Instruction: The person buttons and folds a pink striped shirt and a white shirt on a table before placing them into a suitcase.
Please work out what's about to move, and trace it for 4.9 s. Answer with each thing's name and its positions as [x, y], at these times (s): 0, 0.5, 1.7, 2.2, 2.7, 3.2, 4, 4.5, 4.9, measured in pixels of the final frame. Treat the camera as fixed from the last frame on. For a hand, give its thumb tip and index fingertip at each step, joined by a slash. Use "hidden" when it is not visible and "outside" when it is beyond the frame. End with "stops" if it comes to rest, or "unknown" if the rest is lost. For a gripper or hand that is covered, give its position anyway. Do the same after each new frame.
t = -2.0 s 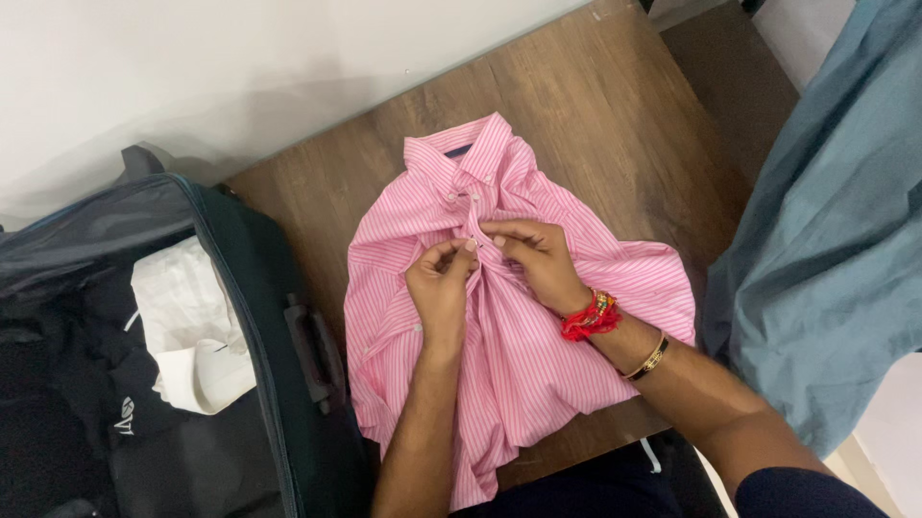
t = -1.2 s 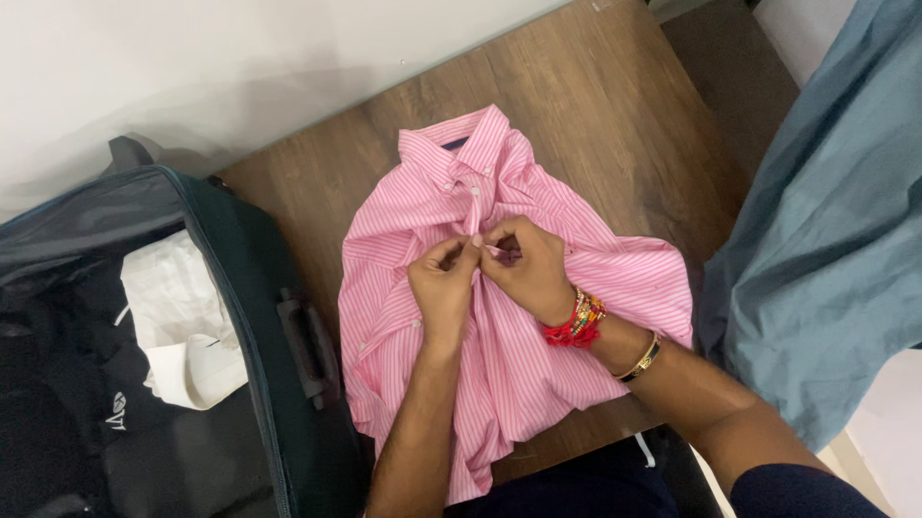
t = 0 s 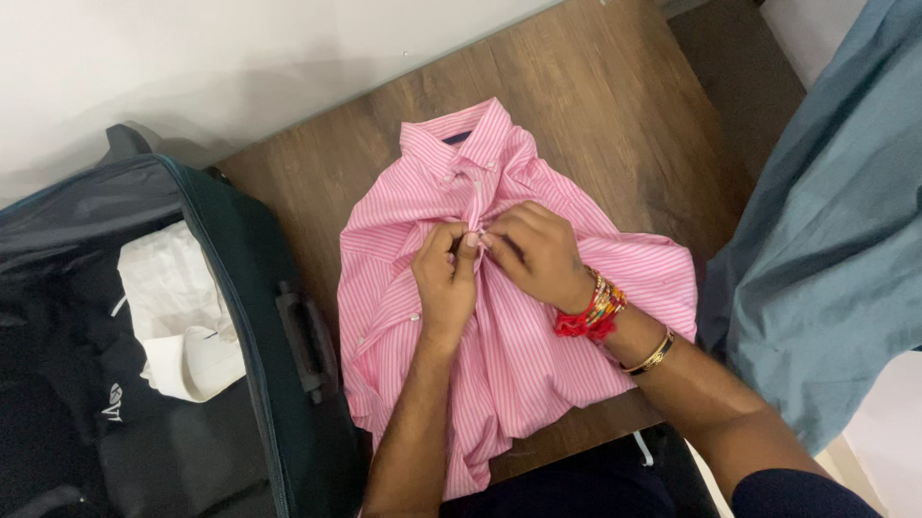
pink striped shirt: [494, 291] [496, 294] [478, 283] [486, 274] [484, 272] [483, 269] [514, 252] [521, 286] [519, 284]
left hand: [474, 233]/[470, 234] [470, 234]/[470, 232] [485, 304]/[479, 298] [498, 296]/[497, 291] [509, 292]/[507, 287] [516, 284]/[519, 290] [526, 269]/[522, 279] [499, 224]/[499, 235] [503, 284]/[502, 280]
right hand: [487, 240]/[492, 231] [548, 250]/[547, 241] [518, 301]/[513, 298] [521, 302]/[515, 294] [531, 291]/[521, 291] [515, 297]/[528, 288] [543, 283]/[544, 280] [578, 284]/[578, 270] [580, 306]/[576, 292]

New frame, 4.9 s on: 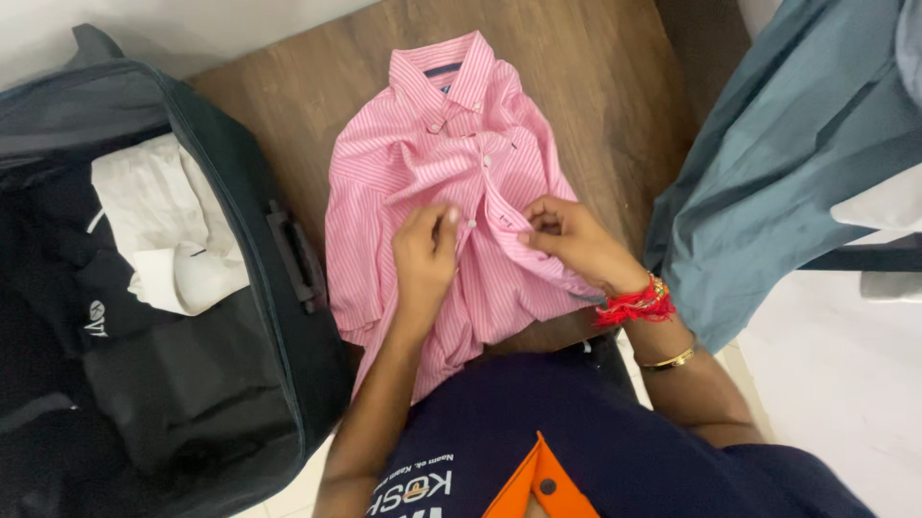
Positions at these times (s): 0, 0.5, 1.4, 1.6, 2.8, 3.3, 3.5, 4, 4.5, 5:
pink striped shirt: [467, 216] [438, 212] [429, 201] [428, 197] [429, 196] [427, 191] [426, 195] [423, 191] [469, 227] [450, 212]
left hand: [452, 214]/[451, 212] [472, 243]/[473, 230] [463, 218]/[468, 219] [464, 219]/[469, 220] [467, 217]/[479, 223] [478, 213]/[485, 214] [481, 211]/[485, 212] [490, 193]/[489, 193] [466, 141]/[468, 136] [309, 30]/[320, 48]
right hand: [520, 240]/[519, 227] [493, 252]/[496, 256] [476, 229]/[481, 224] [480, 225]/[484, 219] [481, 228]/[485, 220] [485, 226]/[489, 212] [493, 222]/[497, 207] [514, 201]/[511, 201] [525, 256]/[536, 219] [567, 291]/[556, 232]

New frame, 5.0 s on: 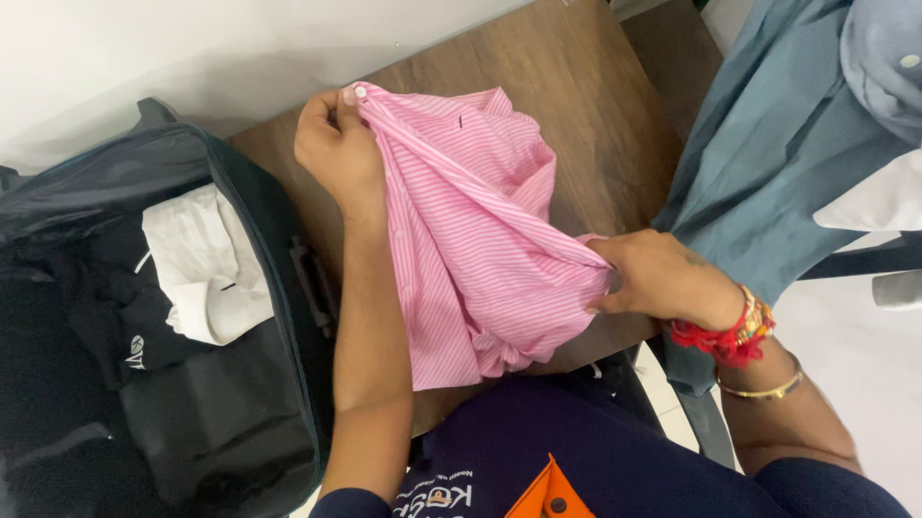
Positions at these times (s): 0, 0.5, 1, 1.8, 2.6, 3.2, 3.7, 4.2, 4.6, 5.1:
pink striped shirt: [475, 237] [437, 215] [445, 220] [464, 231] [455, 225] [463, 217] stops
left hand: [347, 91]/[356, 104] [273, 78]/[292, 90] [383, 178]/[381, 177] [369, 246]/[367, 249] [448, 250]/[438, 244] [465, 237]/[461, 223] [474, 240]/[467, 235] [469, 237]/[465, 231] [474, 236]/[470, 229] [485, 239]/[482, 230]
right hand: [591, 304]/[575, 250] [628, 324]/[622, 299] [486, 215]/[478, 197] [613, 286]/[618, 244] [488, 211]/[489, 199] [517, 212]/[519, 211] [491, 239]/[496, 218] [523, 219]/[525, 211] [520, 230]/[510, 225] [501, 239]/[492, 239]

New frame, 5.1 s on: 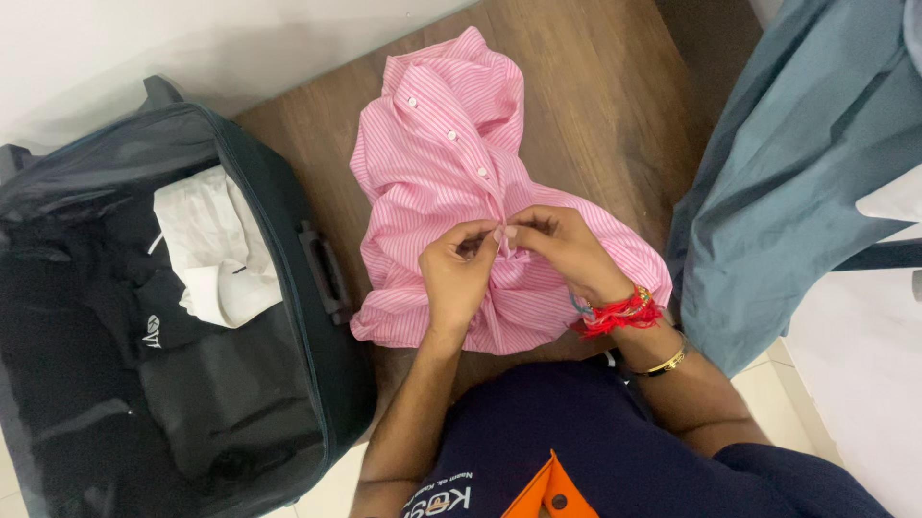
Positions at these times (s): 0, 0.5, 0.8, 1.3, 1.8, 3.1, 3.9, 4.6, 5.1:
left hand: [496, 232]/[493, 222] [503, 234]/[499, 223] [503, 233]/[503, 221] [499, 230]/[497, 218] [503, 226]/[502, 228] [467, 168]/[459, 154] [470, 217]/[472, 213] [474, 219]/[471, 210] [473, 218]/[468, 202]
right hand: [514, 232]/[505, 231] [526, 216]/[523, 229] [521, 231]/[516, 232] [526, 224]/[511, 224] [509, 239]/[514, 229] [516, 254]/[520, 233] [489, 209]/[494, 202] [529, 215]/[524, 214] [542, 210]/[537, 208]

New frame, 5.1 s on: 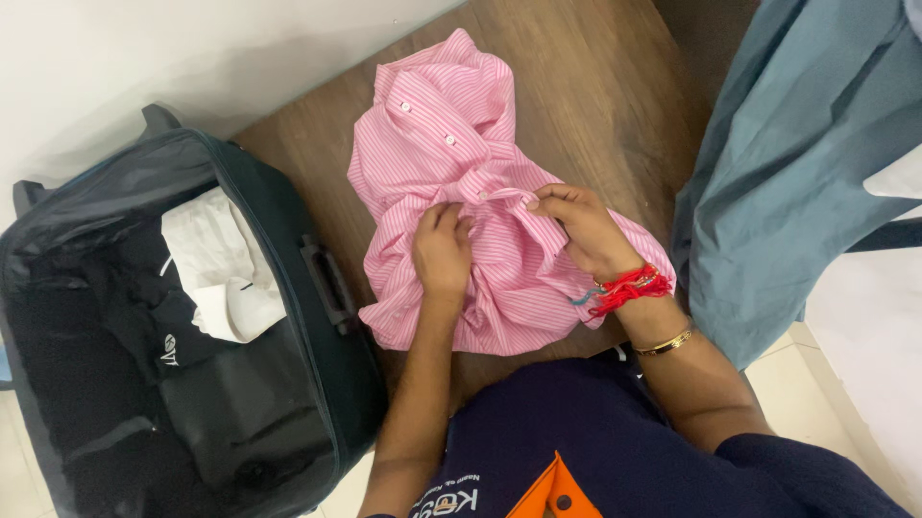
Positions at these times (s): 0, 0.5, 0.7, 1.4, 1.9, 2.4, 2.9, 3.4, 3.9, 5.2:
left hand: [467, 220]/[461, 204] [477, 235]/[465, 225] [480, 244]/[475, 233] [475, 247]/[466, 242] [481, 250]/[481, 244] [485, 248]/[483, 243] [487, 248]/[491, 242] [487, 240]/[493, 242] [466, 199]/[471, 203] [497, 244]/[494, 240]
right hand: [534, 208]/[529, 206] [510, 234]/[508, 232] [502, 244]/[500, 242] [505, 248]/[503, 246] [496, 255]/[496, 246] [513, 253]/[503, 243] [497, 253]/[502, 247] [502, 255]/[508, 237] [512, 271]/[512, 253] [538, 257]/[533, 241]

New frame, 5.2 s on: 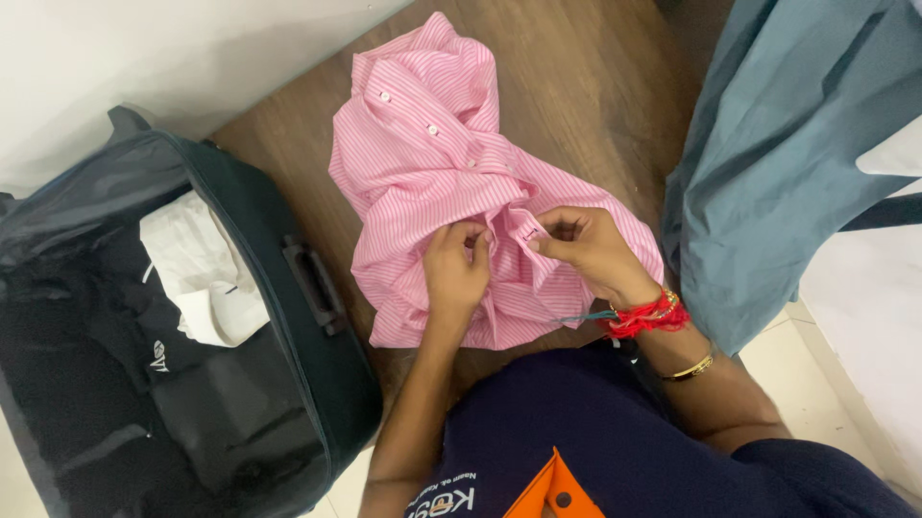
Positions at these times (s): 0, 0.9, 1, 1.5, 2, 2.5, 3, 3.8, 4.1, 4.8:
pink striped shirt: [461, 199] [466, 198] [467, 198] [468, 197] [467, 199] [465, 197] [463, 197] [464, 197] [460, 198] [440, 209]
left hand: [489, 234]/[486, 230] [514, 247]/[509, 241] [516, 247]/[510, 241] [515, 250]/[511, 245] [516, 248]/[510, 243] [512, 247]/[513, 244] [506, 239]/[512, 243] [510, 243]/[508, 250] [498, 239]/[498, 242] [507, 242]/[495, 233]
right hand: [531, 246]/[526, 230] [537, 253]/[527, 238] [536, 253]/[525, 238] [539, 254]/[530, 240] [537, 251]/[524, 240] [522, 254]/[525, 241] [519, 261]/[516, 235] [532, 250]/[524, 240] [531, 249]/[526, 232] [513, 239]/[514, 227]

